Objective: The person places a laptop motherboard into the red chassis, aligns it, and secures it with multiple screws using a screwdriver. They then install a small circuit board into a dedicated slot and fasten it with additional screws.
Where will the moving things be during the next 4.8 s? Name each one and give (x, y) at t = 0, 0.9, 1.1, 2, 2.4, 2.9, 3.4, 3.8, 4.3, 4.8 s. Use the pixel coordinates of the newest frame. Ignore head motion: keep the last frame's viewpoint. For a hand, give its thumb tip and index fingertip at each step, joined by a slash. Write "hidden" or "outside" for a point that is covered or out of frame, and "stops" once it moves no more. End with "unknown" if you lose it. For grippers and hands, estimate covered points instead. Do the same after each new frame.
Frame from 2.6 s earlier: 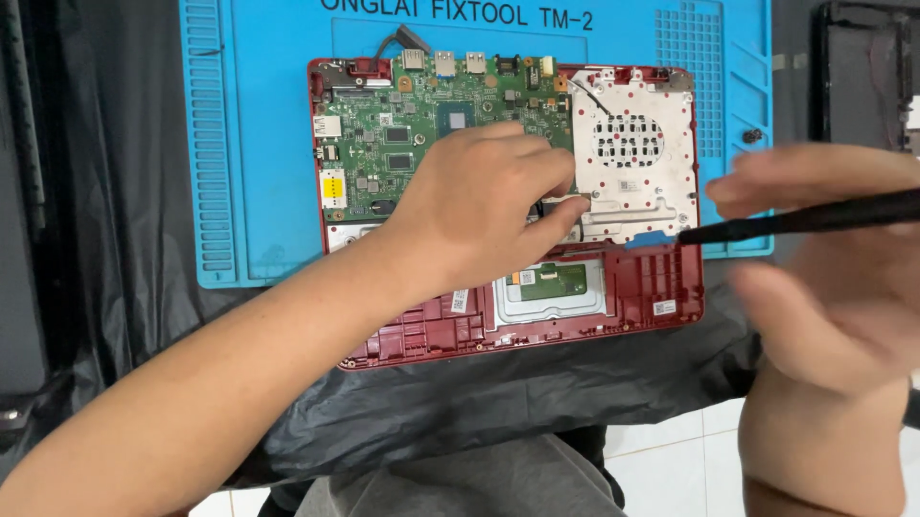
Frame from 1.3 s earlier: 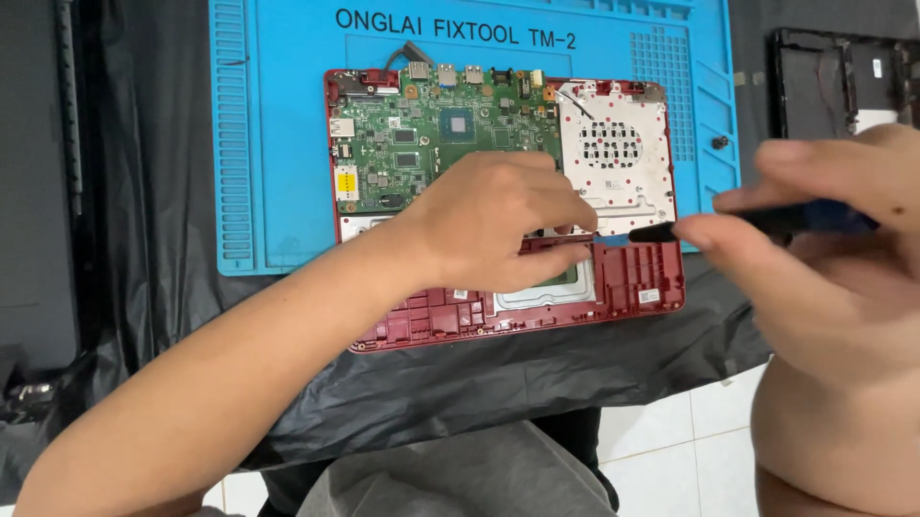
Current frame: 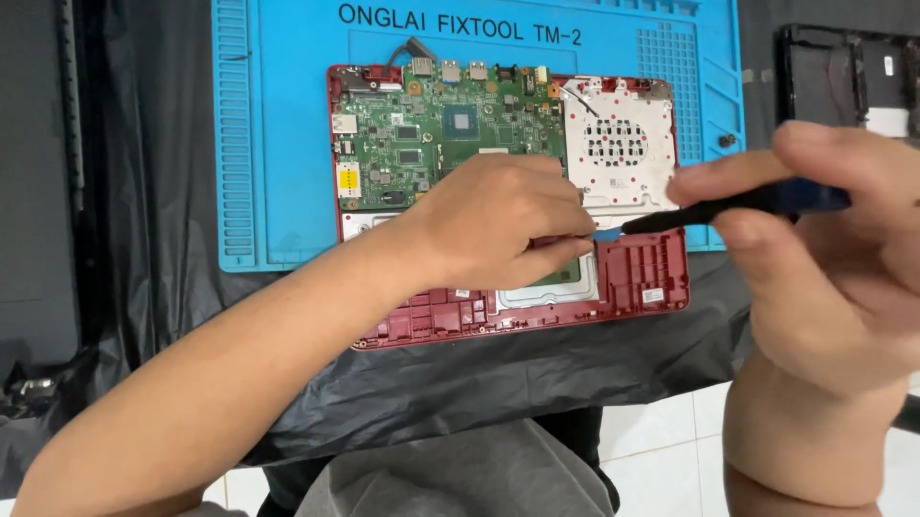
red laptop chassis with green motherboard: (509, 205) (509, 205) (509, 205) (509, 205) (509, 205) (509, 205) (509, 205) (509, 205) (532, 208) (516, 199)
black-handled screwdriver with blue tape: (650, 224) (647, 228) (643, 218) (647, 232) (634, 229) (804, 351) (716, 343) (697, 300) (739, 317) (747, 334)
left hand: (580, 249)/(572, 240) (577, 253)/(567, 239) (578, 250)/(564, 238) (577, 252)/(568, 249) (588, 258)/(571, 243) (562, 314)/(566, 253) (532, 309)/(575, 266) (469, 271)/(398, 154) (335, 401)/(340, 265) (393, 492)/(401, 348)
right hand: (738, 225)/(809, 139) (701, 206)/(793, 136) (687, 211)/(799, 105) (725, 223)/(805, 131) (699, 217)/(770, 182) (838, 299)/(864, 243) (660, 317)/(688, 300) (652, 284)/(685, 278) (683, 286)/(702, 278) (719, 295)/(733, 260)

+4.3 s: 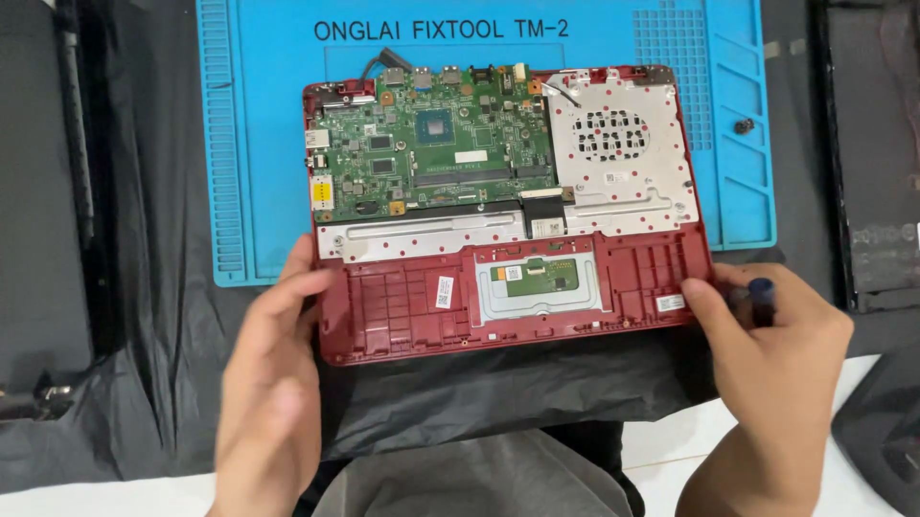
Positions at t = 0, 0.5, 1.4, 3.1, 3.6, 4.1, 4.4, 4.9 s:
black-handled screwdriver with blue tape: (759, 313) (770, 332) (754, 330) hidden (685, 168) (639, 209) (627, 223) (666, 228)
left hand: (283, 385)/(314, 268) (374, 482)/(399, 349) (470, 328)/(520, 283) (487, 385)/(477, 302) (464, 388)/(460, 309) (517, 277)/(527, 217) (511, 269)/(526, 219) (591, 309)/(610, 251)
right hand: (694, 282)/(716, 272) (736, 289)/(750, 250) (718, 290)/(729, 256) unknown

